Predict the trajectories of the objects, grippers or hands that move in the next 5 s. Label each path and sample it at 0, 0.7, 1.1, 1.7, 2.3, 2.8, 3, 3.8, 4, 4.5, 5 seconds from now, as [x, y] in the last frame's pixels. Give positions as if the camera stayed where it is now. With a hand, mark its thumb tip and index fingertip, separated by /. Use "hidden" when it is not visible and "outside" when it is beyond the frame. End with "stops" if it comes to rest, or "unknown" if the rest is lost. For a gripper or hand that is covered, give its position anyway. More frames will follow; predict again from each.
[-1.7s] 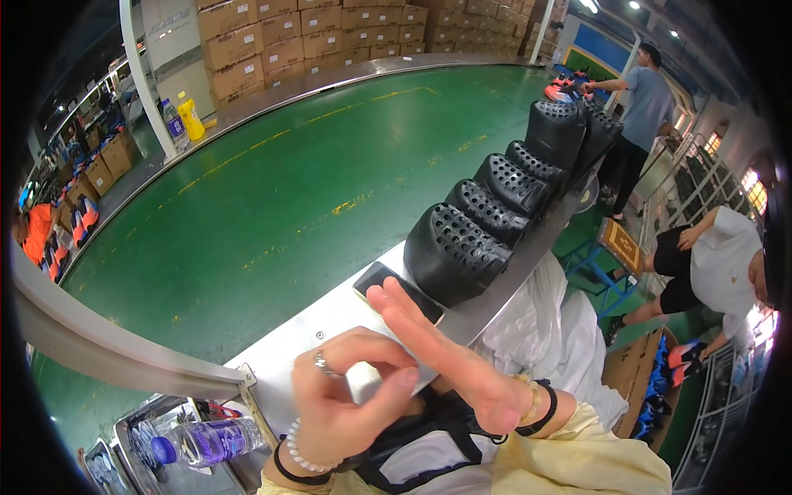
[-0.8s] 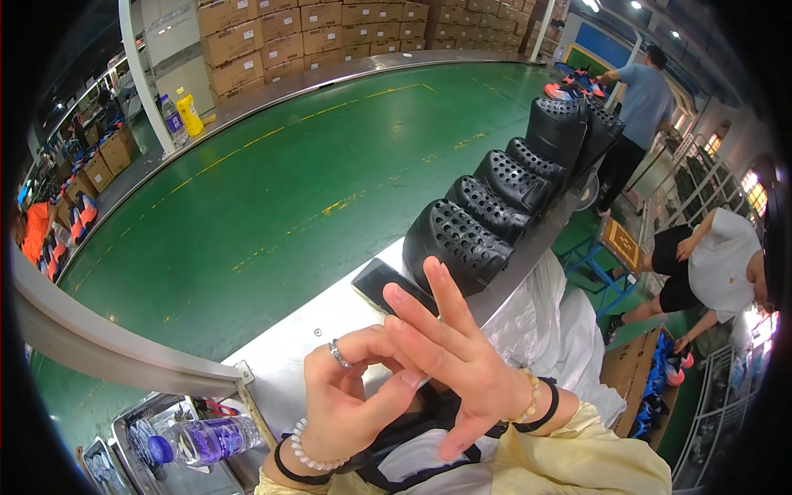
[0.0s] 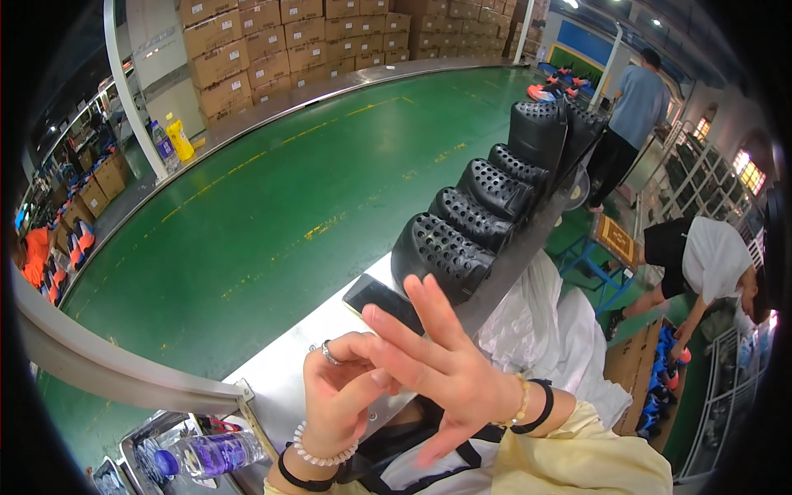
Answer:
left hand: [387, 378]/[388, 355] [399, 384]/[397, 358] [407, 384]/[411, 358] [411, 372]/[419, 353] [410, 381]/[415, 354] [408, 378]/[417, 365] [387, 387]/[393, 375] [404, 395]/[402, 370] [407, 396]/[405, 364] [405, 397]/[406, 370] [399, 387]/[403, 369]
right hand: [419, 471]/[368, 340] [429, 459]/[368, 335] [411, 450]/[383, 347] [419, 461]/[378, 351] [437, 463]/[377, 359] [409, 448]/[393, 357] [392, 448]/[364, 362] [462, 470]/[361, 351] [447, 468]/[366, 348] [423, 465]/[371, 352] [412, 463]/[371, 354]

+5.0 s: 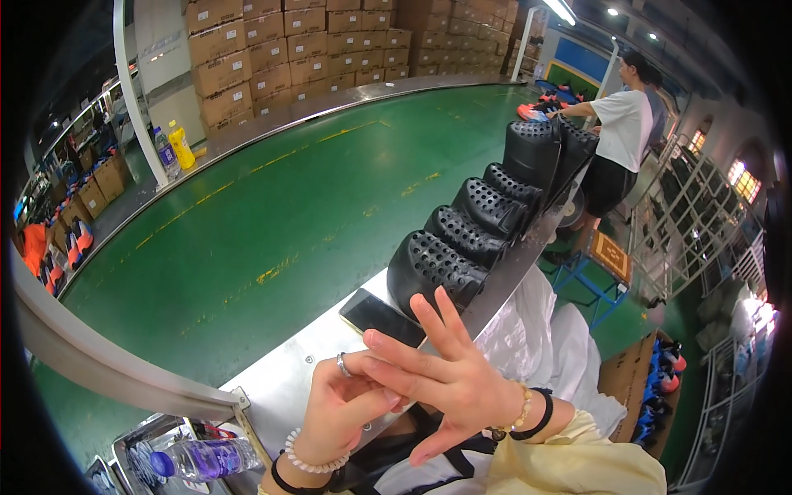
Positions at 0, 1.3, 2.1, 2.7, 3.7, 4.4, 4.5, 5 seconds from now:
left hand: [395, 394]/[398, 378] [388, 391]/[389, 373] [398, 405]/[394, 368] [365, 382]/[363, 352] [391, 399]/[388, 383] [391, 401]/[387, 368] [387, 402]/[383, 372] [380, 389]/[380, 360]
right hand: [407, 467]/[369, 363] [461, 460]/[350, 333] [418, 473]/[375, 353] [388, 464]/[353, 365] [439, 480]/[355, 347] [410, 473]/[366, 356] [399, 472]/[362, 360] [424, 486]/[355, 353]

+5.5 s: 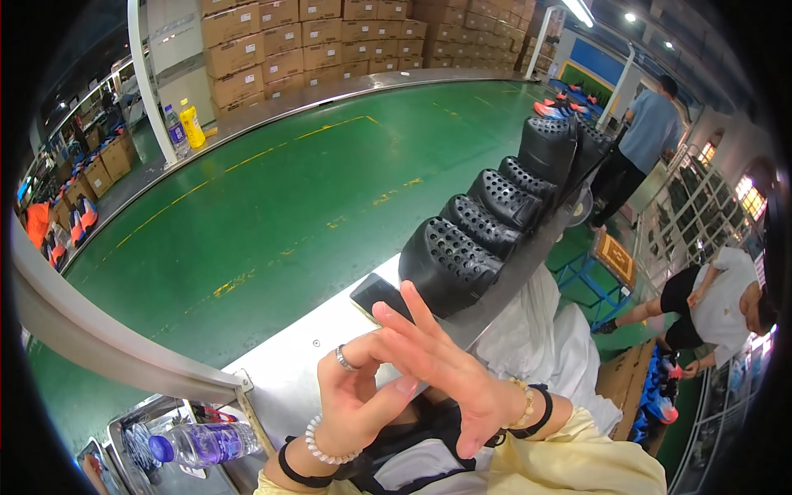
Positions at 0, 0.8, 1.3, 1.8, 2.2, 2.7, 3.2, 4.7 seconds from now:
left hand: [406, 383]/[407, 351] [399, 379]/[395, 346] [425, 370]/[428, 349] [408, 387]/[406, 344] [405, 389]/[402, 352] [396, 377]/[404, 351] [411, 361]/[415, 322] [420, 368]/[426, 344]

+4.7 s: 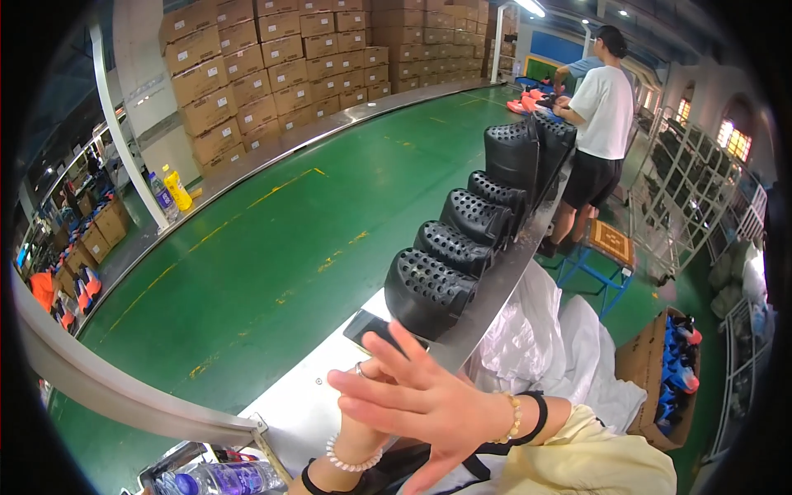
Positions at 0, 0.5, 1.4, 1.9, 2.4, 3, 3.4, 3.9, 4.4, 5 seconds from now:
left hand: [398, 389]/[399, 368] [386, 391]/[385, 380] [396, 392]/[395, 359] [395, 401]/[404, 384] [402, 402]/[407, 385] [392, 394]/[394, 382] [394, 394]/[392, 382] [394, 397]/[387, 376] [382, 391]/[378, 369] [405, 387]/[417, 367]
right hand: [404, 483]/[349, 375] [433, 446]/[351, 342] [392, 463]/[355, 372] [458, 455]/[367, 353] [429, 467]/[367, 368] [423, 473]/[362, 369] [458, 450]/[359, 347] [431, 458]/[357, 356] [387, 450]/[361, 355] [423, 465]/[353, 350]

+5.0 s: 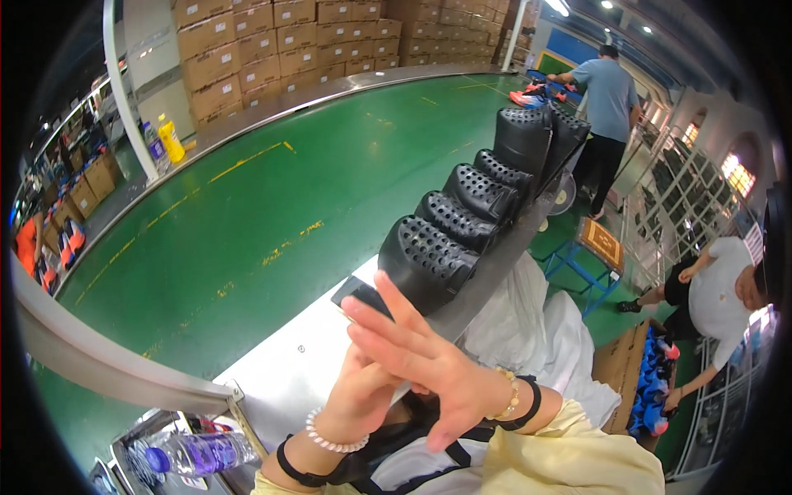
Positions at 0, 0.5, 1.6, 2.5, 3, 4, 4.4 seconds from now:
left hand: [399, 368]/[415, 346] [383, 381]/[381, 351] [373, 385]/[374, 357] [376, 385]/[378, 363] [377, 386]/[374, 353] [363, 385]/[379, 370] [378, 387]/[390, 365]
right hand: [424, 460]/[350, 324] [443, 446]/[343, 324] unknown

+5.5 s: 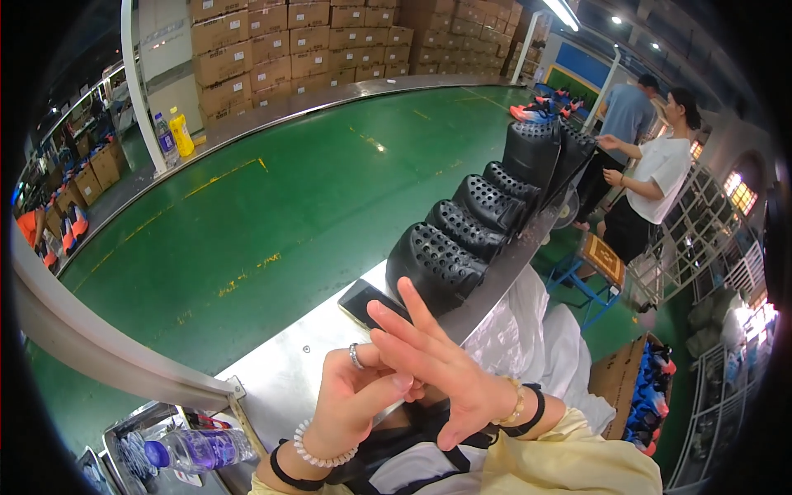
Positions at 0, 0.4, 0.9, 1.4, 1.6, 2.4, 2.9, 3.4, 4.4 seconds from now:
left hand: [400, 379]/[417, 365] [403, 379]/[419, 371] [401, 365]/[406, 354] [401, 372]/[399, 359] [397, 370]/[395, 360] [399, 384]/[395, 373] [397, 384]/[396, 374] [381, 369]/[381, 350] [387, 380]/[386, 368]
right hand: [449, 463]/[373, 333] [419, 453]/[385, 341] [491, 439]/[375, 318] [442, 452]/[381, 314] [427, 461]/[375, 319] [522, 388]/[362, 333] [471, 468]/[377, 326] [471, 479]/[377, 330] [432, 464]/[369, 322]

